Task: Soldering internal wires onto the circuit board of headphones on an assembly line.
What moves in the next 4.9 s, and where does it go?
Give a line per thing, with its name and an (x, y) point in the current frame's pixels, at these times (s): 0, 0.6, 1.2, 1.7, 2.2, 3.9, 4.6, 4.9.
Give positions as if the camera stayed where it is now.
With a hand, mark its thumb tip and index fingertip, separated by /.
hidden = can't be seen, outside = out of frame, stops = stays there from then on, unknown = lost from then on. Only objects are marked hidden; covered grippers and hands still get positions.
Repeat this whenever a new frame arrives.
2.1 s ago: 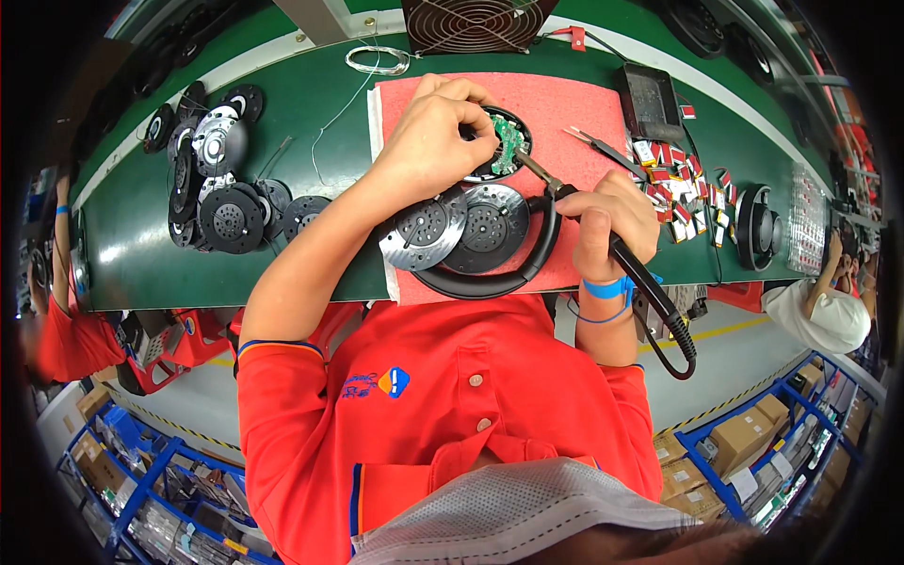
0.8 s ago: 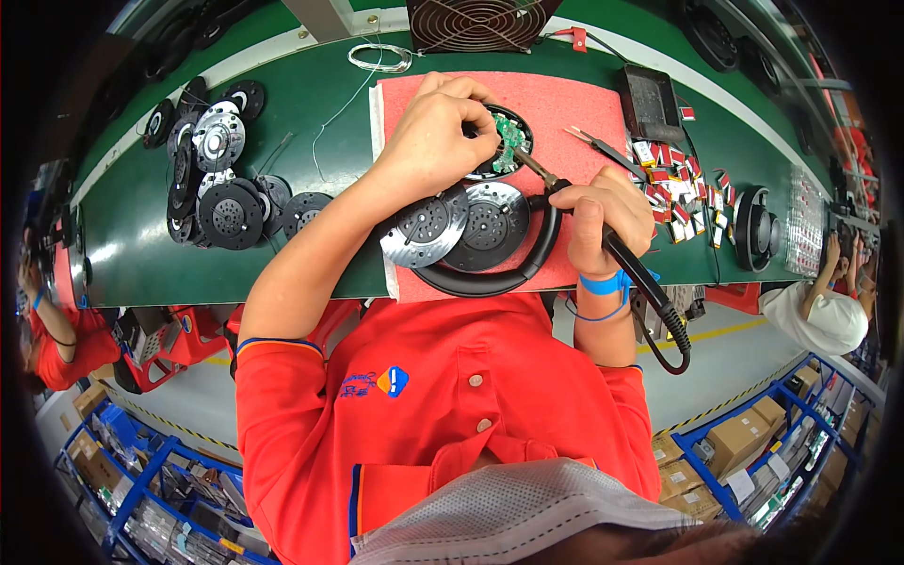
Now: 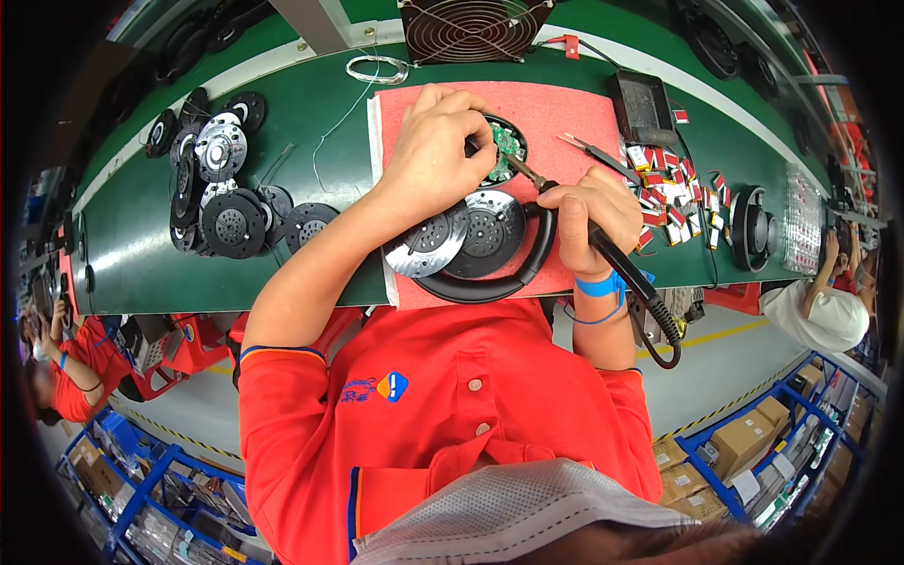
black-handled soldering iron: (579, 218) (582, 219) (593, 218) (602, 201) (548, 151) (529, 152) (560, 150) (593, 178)
right hand: (566, 192)/(553, 199) (571, 192)/(556, 199) (589, 193)/(572, 197) (594, 185)/(581, 180) (525, 167)/(526, 157) (514, 155)/(504, 140) (536, 148)/(528, 136) (566, 184)/(570, 163)

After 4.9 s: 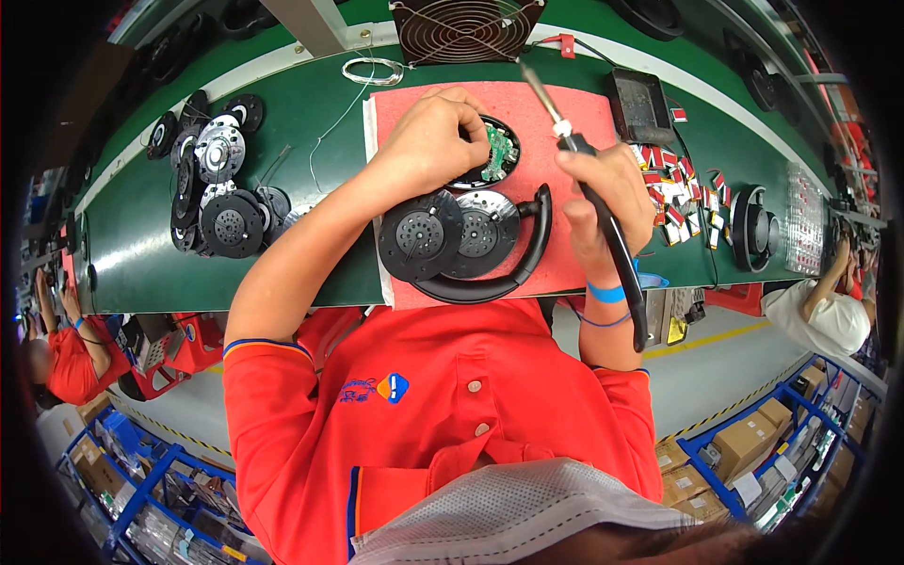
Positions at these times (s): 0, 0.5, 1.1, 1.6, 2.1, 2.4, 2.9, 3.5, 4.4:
black-handled soldering iron: (586, 177) (574, 216) (577, 217) (581, 219) (575, 222) (573, 223) (586, 228) (588, 275) (685, 158)
black headphones with exposed circuit board: (482, 223) (477, 224) (476, 224) (476, 223) (477, 223) (477, 224) (475, 223) (509, 206) hidden
round black speaker plate: (421, 234) (421, 234) (421, 234) (421, 234) (421, 234) (421, 234) (421, 234) (450, 223) hidden
left hand: (480, 148)/(473, 147) (479, 153)/(473, 149) (478, 151)/(472, 147) (478, 152)/(475, 150) (482, 149)/(479, 145) (478, 148)/(473, 148) (475, 153)/(478, 146) (271, 88)/(269, 80) (177, 186)/(186, 200)
right hand: (558, 182)/(563, 162) (563, 190)/(551, 200) (567, 191)/(554, 202) (572, 193)/(558, 203) (558, 196)/(547, 203) (552, 197)/(544, 206) (569, 206)/(556, 206) (561, 302)/(558, 286) (654, 159)/(659, 132)

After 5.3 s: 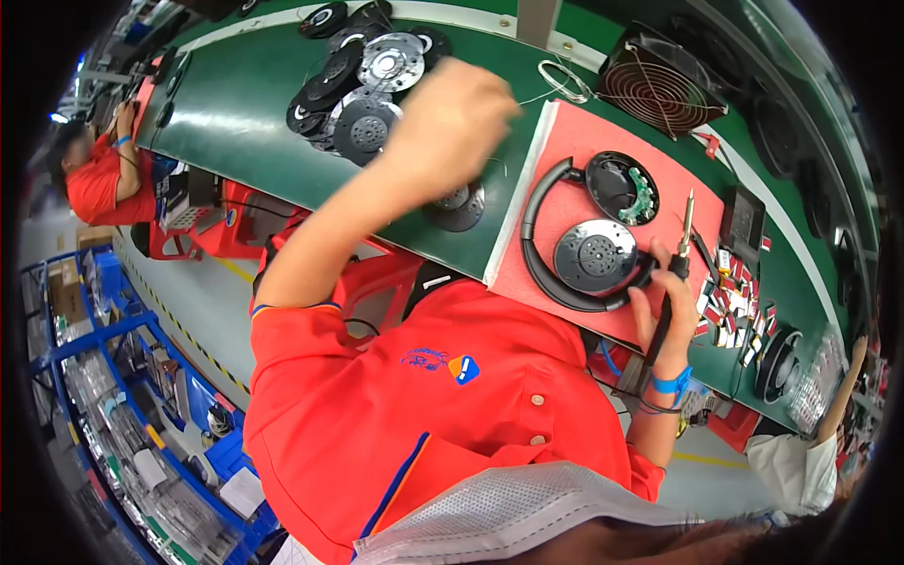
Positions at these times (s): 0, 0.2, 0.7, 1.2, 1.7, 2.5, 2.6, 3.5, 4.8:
black-handled soldering iron: (675, 280) (664, 226) (643, 209) (695, 239) (663, 228) (666, 263) (672, 255) (665, 199) (669, 198)
black headphones with exposed circuit board: (593, 237) (590, 230) (572, 241) (583, 237) (567, 235) (564, 238) (567, 237) (576, 236) (575, 236)
round black speaker plate: (367, 131) (349, 125) (386, 176) (475, 185) (543, 197) (528, 177) stops
left hand: (502, 129)/(511, 114) (443, 102)/(441, 95) (542, 145)/(544, 141) (628, 227)/(624, 223) (597, 161)/(595, 156) (587, 176)/(586, 172) (591, 172)/(592, 167) (613, 178)/(611, 179) (604, 182)/(601, 180)
right hand: (634, 291)/(653, 274) (623, 233)/(641, 210) (611, 218)/(616, 198) (648, 231)/(679, 220) (629, 221)/(641, 210) (664, 257)/(648, 241) (664, 256)/(656, 231) (618, 194)/(649, 176) (619, 191)/(647, 175)

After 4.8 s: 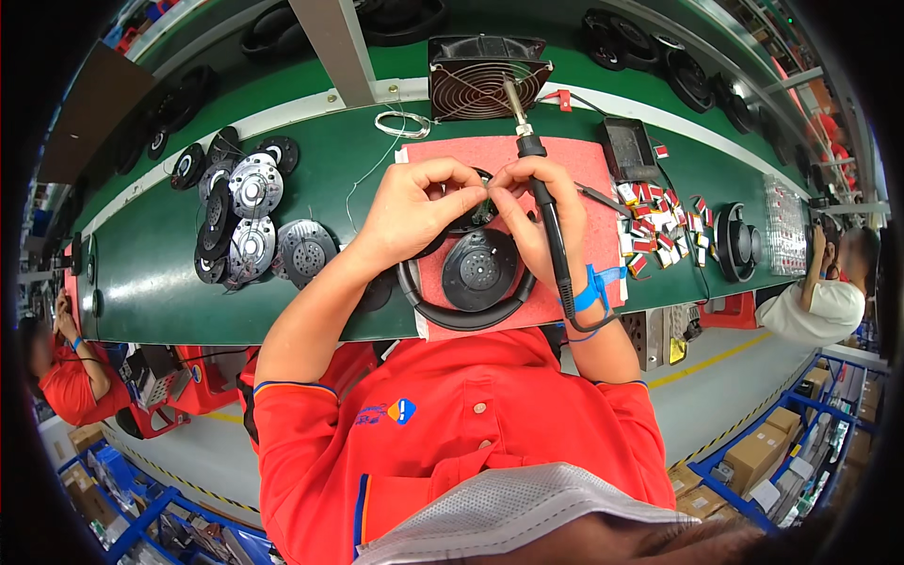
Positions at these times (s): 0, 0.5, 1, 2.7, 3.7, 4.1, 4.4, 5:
black-handled soldering iron: (538, 178) (528, 186) (567, 204) (553, 243) (555, 241) (553, 241) (556, 241) (573, 242)
right hand: (492, 197)/(507, 171) (490, 198)/(500, 180) (539, 209)/(539, 196) (542, 219)/(535, 233) (544, 221)/(535, 232) (541, 221)/(534, 232) (545, 221)/(537, 233) (566, 219)/(555, 231)

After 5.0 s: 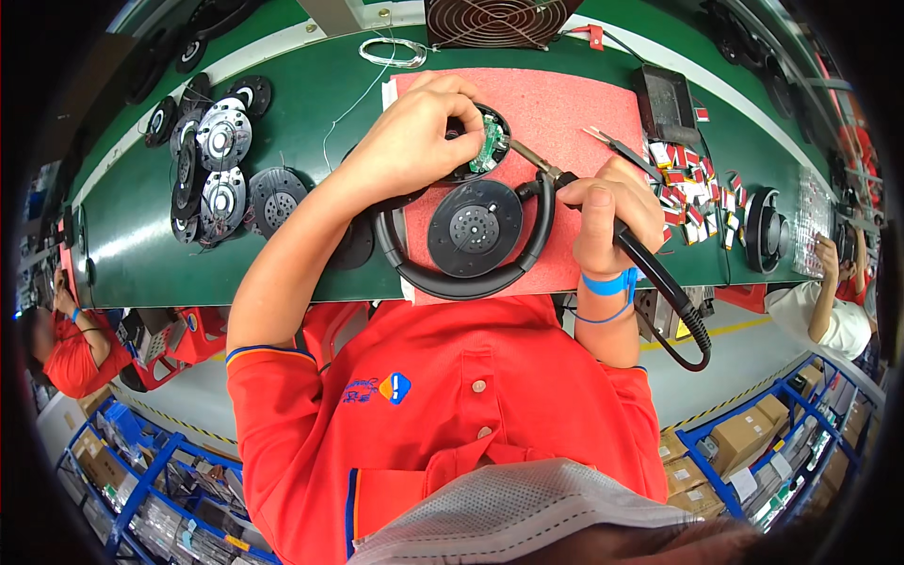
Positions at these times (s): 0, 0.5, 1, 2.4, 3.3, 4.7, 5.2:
black-handled soldering iron: (596, 209) (570, 207) (567, 210) (568, 210) (572, 208) (582, 215) (581, 218)
right hand: (591, 181)/(575, 192) (560, 179)/(549, 192) (553, 179)/(543, 192) (558, 176)/(544, 189) (562, 180)/(546, 189) (574, 190)/(559, 197) (576, 193)/(561, 201)

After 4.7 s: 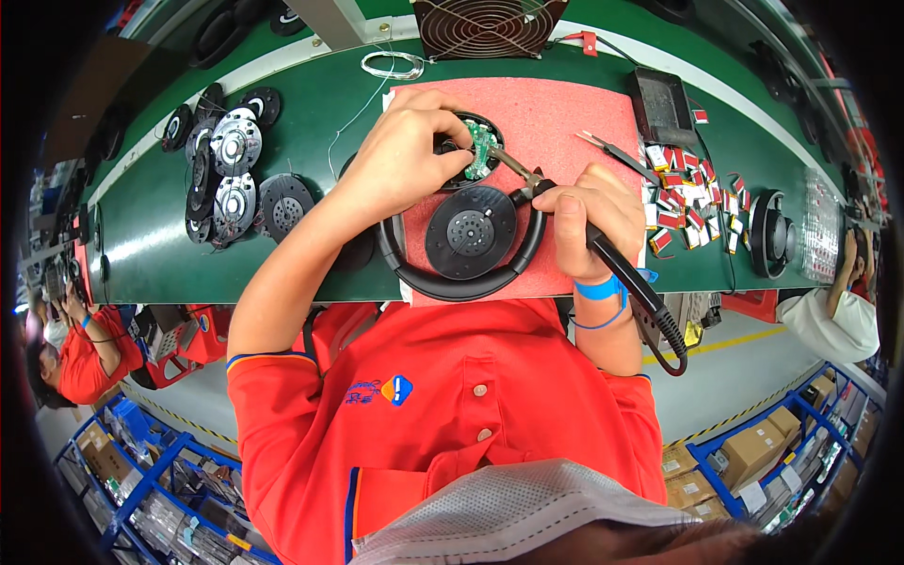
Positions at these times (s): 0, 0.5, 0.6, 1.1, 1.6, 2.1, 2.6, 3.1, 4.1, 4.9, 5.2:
black-handled soldering iron: (571, 216) (570, 219) (569, 221) (521, 172) (575, 208) (563, 219) (565, 213) (531, 283) (732, 22) (696, 192) (652, 188)
black headphones with exposed circuit board: (466, 216) (466, 216) (467, 216) (467, 217) (468, 216) (470, 217) (471, 214) (462, 218) outside hidden hidden
black headphones with exposed circuit board: hidden hidden hidden hidden hidden hidden hidden hidden outside (478, 164) (478, 164)
left hand: (460, 155)/(456, 148) (465, 150)/(461, 148) (466, 150)/(460, 145) (466, 152)/(462, 148) (465, 148)/(463, 148) (465, 149)/(463, 145) (468, 145)/(463, 141) (459, 156)/(457, 149) outside (333, 61)/(335, 73) (346, 16)/(348, 0)
right hand: (561, 191)/(549, 199) (563, 194)/(551, 204) (559, 195)/(548, 205) (484, 180)/(487, 156) (570, 230)/(549, 175) (552, 200)/(537, 202) (554, 198)/(538, 197) (501, 302)/(508, 288) (714, 25)/(726, 12) (670, 175)/(675, 164) (641, 174)/(640, 161)

